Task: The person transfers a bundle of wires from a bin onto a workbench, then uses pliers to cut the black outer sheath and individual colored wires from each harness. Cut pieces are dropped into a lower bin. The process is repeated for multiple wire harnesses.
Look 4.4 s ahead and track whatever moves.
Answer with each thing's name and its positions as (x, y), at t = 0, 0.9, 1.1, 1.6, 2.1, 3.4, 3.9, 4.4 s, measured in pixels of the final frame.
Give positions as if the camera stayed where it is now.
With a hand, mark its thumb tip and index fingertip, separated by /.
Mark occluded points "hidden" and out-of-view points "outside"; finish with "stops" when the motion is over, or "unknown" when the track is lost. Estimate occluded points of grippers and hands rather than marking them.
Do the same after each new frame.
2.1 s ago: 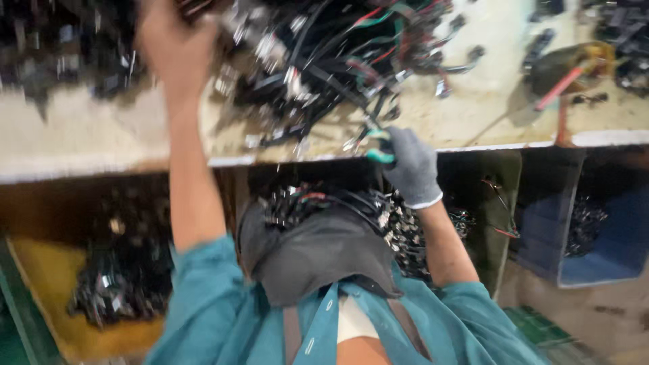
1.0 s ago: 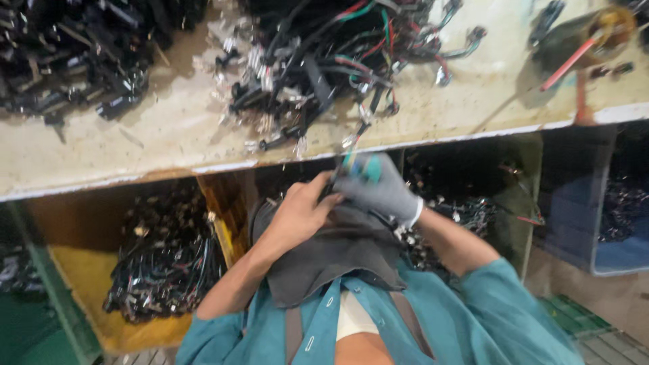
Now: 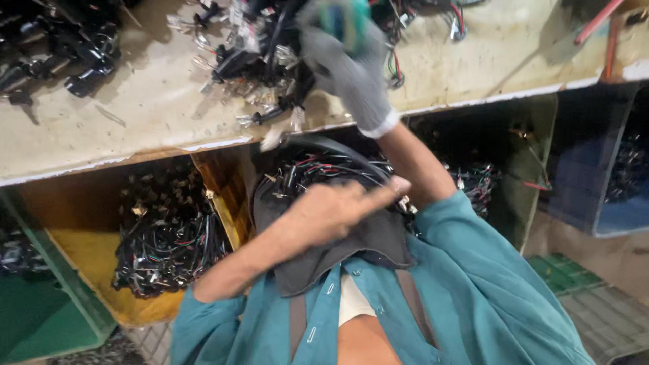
teal-handled pliers: (343, 20) (378, 94) (402, 82) (430, 84) (386, 165) (402, 92) (380, 99) (394, 90)
black wire harness: hidden (332, 35) (340, 39) (355, 28) (319, 88) hidden hidden hidden
black wire harness: hidden hidden hidden hidden hidden (335, 51) (339, 66) (342, 64)
black lock barrel: hidden hidden hidden (259, 104) (334, 161) hidden hidden hidden
left hand: (346, 215)/(371, 182) outside outside (286, 110)/(256, 74) (329, 152)/(344, 149) (215, 41)/(192, 13) (171, 24)/outside (169, 9)/outside
right hand: (322, 31)/(321, 7) (392, 96)/(402, 92) (392, 89)/(396, 76) (396, 90)/(396, 82) (355, 153)/(353, 143) (381, 71)/(394, 65) (394, 106)/(396, 91) (389, 95)/(395, 77)

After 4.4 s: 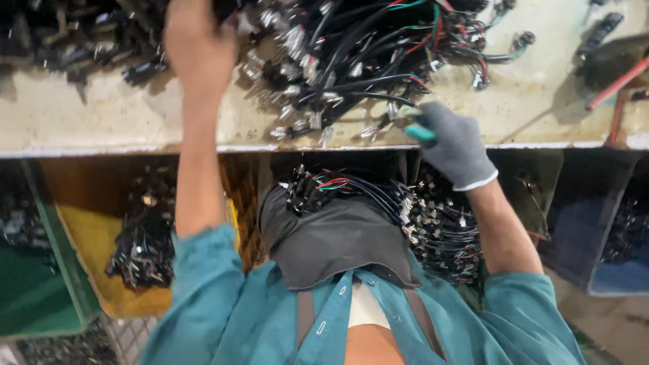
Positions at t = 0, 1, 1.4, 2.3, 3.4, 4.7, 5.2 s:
teal-handled pliers: (418, 126) (468, 165) (422, 96) (401, 141) (471, 204) (435, 47) (390, 140)
black wire harness: (373, 95) (351, 122) (347, 111) hidden hidden hidden hidden
black wire harness: hidden hidden hidden (362, 105) (351, 122) (363, 190) hidden
black lock barrel: (225, 12) (337, 190) (328, 186) hidden hidden hidden hidden
black lock barrel: hidden hidden hidden hidden (346, 194) (326, 199) hidden
left hand: (231, 26)/outside (354, 202)/(356, 177) (350, 195)/(353, 165) unknown
right hand: (412, 129)/(420, 114) (382, 166)/(385, 171) (370, 123)/(380, 125) (415, 148)/(412, 126) (390, 178)/(386, 165) (469, 47)/(473, 35) (402, 146)/(404, 129)

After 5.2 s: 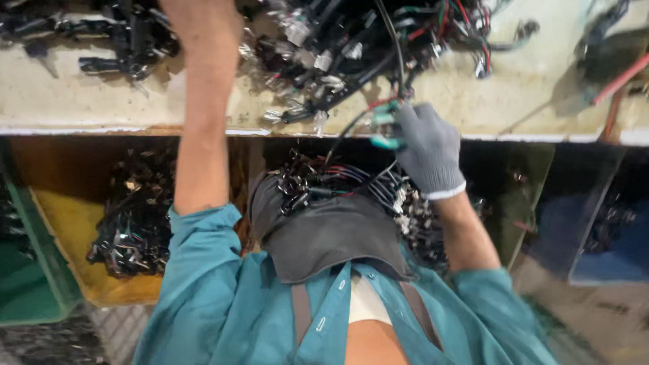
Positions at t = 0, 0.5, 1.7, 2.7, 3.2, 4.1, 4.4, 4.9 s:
teal-handled pliers: (386, 128) (508, 113) (481, 174) (443, 142) (429, 131) (398, 132) (425, 178) (491, 191)
black wire harness: (396, 46) (431, 58) (369, 97) (374, 184) hidden hidden hidden hidden
black wire harness: hidden hidden hidden hidden (426, 61) (399, 67) (401, 73) (328, 136)
black lock barrel: hidden (185, 17) (341, 172) hidden hidden hidden hidden hidden
black lock barrel: hidden hidden hidden hidden hidden (327, 149) (353, 164) (351, 177)
right hand: (398, 134)/(402, 117) (443, 110)/(453, 113) (395, 158)/(393, 155) unknown

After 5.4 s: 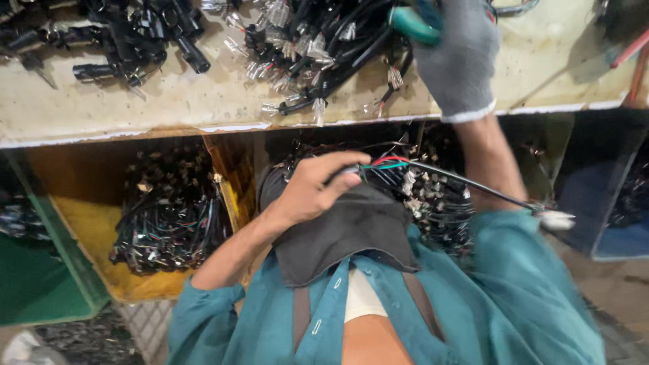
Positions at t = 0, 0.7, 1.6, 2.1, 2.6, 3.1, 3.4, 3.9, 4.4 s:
teal-handled pliers: (418, 20) (385, 171) (408, 145) (408, 139) outside (583, 56) (470, 16) (443, 103) (403, 88)
black wire harness: (461, 179) (279, 114) (283, 110) (289, 93) hidden hidden hidden hidden hidden
black wire harness: hidden hidden hidden hidden hidden hidden hidden (418, 0) (359, 44)
black lock barrel: (343, 172) (323, 126) (323, 135) (330, 125) hidden hidden hidden hidden hidden
black lock barrel: hidden hidden hidden hidden hidden hidden hidden (195, 56) (330, 144)
metal lock cylinder with keys: hidden (348, 147) (367, 125) (365, 121) (464, 77) (562, 35) stops
left hand: (360, 177)/(366, 152) (309, 131)/(334, 107) (369, 134)/(339, 125) (374, 122)/(348, 108) (615, 83)/(643, 39) (349, 43)/outside (196, 47)/(175, 28) (213, 60)/(197, 36) (347, 152)/(342, 127)
right hand: (430, 17)/(439, 8) (345, 150)/(352, 135) (381, 135)/(386, 129) (376, 135)/(384, 129) outside/(634, 76) (565, 41)/(581, 43) (471, 27)/(494, 15) (417, 62)/(432, 50) (408, 94)/(409, 73)

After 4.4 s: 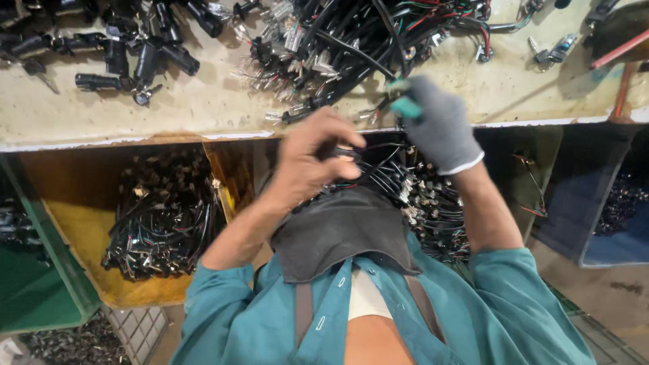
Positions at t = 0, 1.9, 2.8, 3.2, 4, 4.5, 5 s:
teal-handled pliers: (403, 98) (412, 122) (403, 115) (455, 117) (493, 166) (442, 138) (400, 116)
black wire harness: hidden (375, 70) (365, 59) (388, 56) (302, 136) (365, 174) hidden
black lock barrel: hidden hidden (313, 158) (342, 154) (348, 176) hidden hidden
left hand: (349, 161)/(345, 136) (197, 21)/outside (326, 153)/(328, 147) (354, 160)/(362, 145) (359, 183)/(365, 165) (306, 183)/(328, 154) unknown
right hand: (406, 104)/(408, 84) (409, 118)/(427, 110) (404, 113)/(418, 102) (392, 133)/(390, 122) (408, 156)/(409, 158) unknown

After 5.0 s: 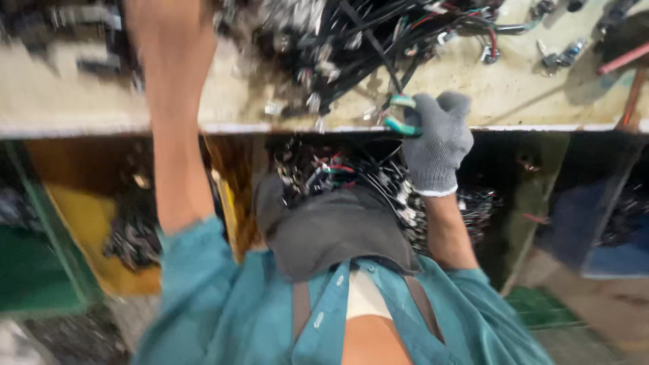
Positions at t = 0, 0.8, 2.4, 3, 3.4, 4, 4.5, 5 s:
teal-handled pliers: (404, 116) (371, 183) hidden (396, 111) (412, 99) (507, 188) (442, 143) (395, 111)
black wire harness: (375, 46) (348, 85) (411, 171) hidden hidden hidden hidden hidden
black wire harness: hidden hidden hidden (344, 75) (359, 72) (295, 116) (361, 205) (349, 175)
black lock barrel: hidden hidden hidden hidden (340, 152) (343, 173) hidden hidden
right hand: (413, 115)/(418, 103) (356, 184)/(348, 162) (340, 26)/(340, 33) (403, 111)/(407, 95) (402, 96)/(412, 81) (410, 165)/(412, 161) unknown

